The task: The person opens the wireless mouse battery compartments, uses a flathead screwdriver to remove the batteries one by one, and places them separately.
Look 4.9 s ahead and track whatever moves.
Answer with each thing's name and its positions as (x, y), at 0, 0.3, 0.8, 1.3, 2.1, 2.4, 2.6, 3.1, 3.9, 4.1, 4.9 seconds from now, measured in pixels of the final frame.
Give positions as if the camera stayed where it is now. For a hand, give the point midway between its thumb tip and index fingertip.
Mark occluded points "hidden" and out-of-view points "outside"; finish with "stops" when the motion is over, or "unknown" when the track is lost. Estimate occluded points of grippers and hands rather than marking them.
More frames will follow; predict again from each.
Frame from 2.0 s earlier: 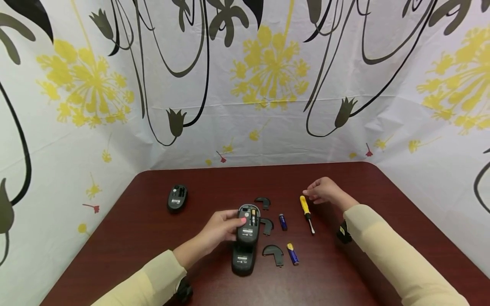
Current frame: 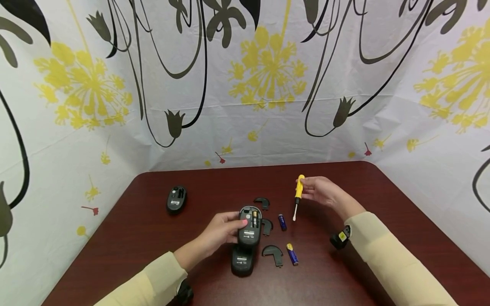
yellow-handled flathead screwdriver: (298, 196) (289, 187) (272, 190) (266, 197) (266, 195) (268, 191) (267, 193) (267, 198) (266, 204) (265, 204) (267, 193)
black wireless mouse: (250, 226) (251, 227) (251, 228) (252, 228) (255, 232) stops
black and gold battery: (255, 219) (256, 220) (257, 221) (257, 221) (261, 226) stops
left hand: (252, 218) (253, 219) (254, 219) (255, 219) (258, 224) stops
right hand: (303, 181) (298, 171) (284, 176) (274, 186) (269, 181) (270, 176) (270, 178) (270, 185) (269, 193) (268, 195) (273, 179)

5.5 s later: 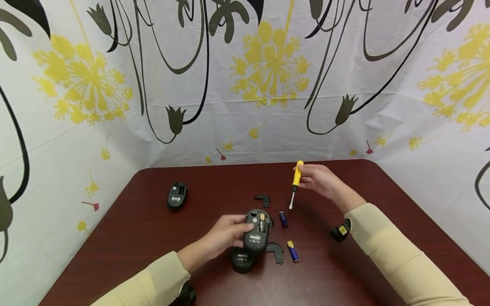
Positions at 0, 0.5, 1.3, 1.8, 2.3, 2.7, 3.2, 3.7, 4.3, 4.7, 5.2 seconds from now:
yellow-handled flathead screwdriver: (296, 184) (323, 190) (324, 206) (323, 207) (325, 209) (326, 210) (329, 207) stops
right hand: (301, 167) (326, 177) (326, 193) (325, 196) (325, 197) (327, 196) (317, 187) (285, 199) (268, 217) (266, 222) (269, 217)

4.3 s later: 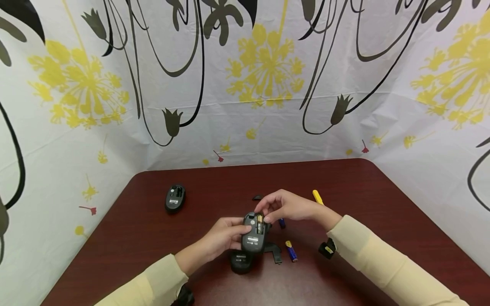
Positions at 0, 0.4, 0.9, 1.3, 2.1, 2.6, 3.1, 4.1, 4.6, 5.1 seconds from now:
black wireless mouse: (253, 233) (254, 234) (255, 235) (254, 234) (251, 234) (242, 223) (229, 214) (212, 212) stops
black and gold battery: (260, 224) (260, 226) (262, 222) (269, 198) (286, 194) (287, 196) stops
left hand: (257, 225) (258, 227) (259, 228) (258, 228) (255, 226) (244, 215) (231, 206) (212, 206) stops
right hand: (265, 217) (264, 221) (266, 217) (274, 190) (291, 187) (291, 191) (291, 195) stops

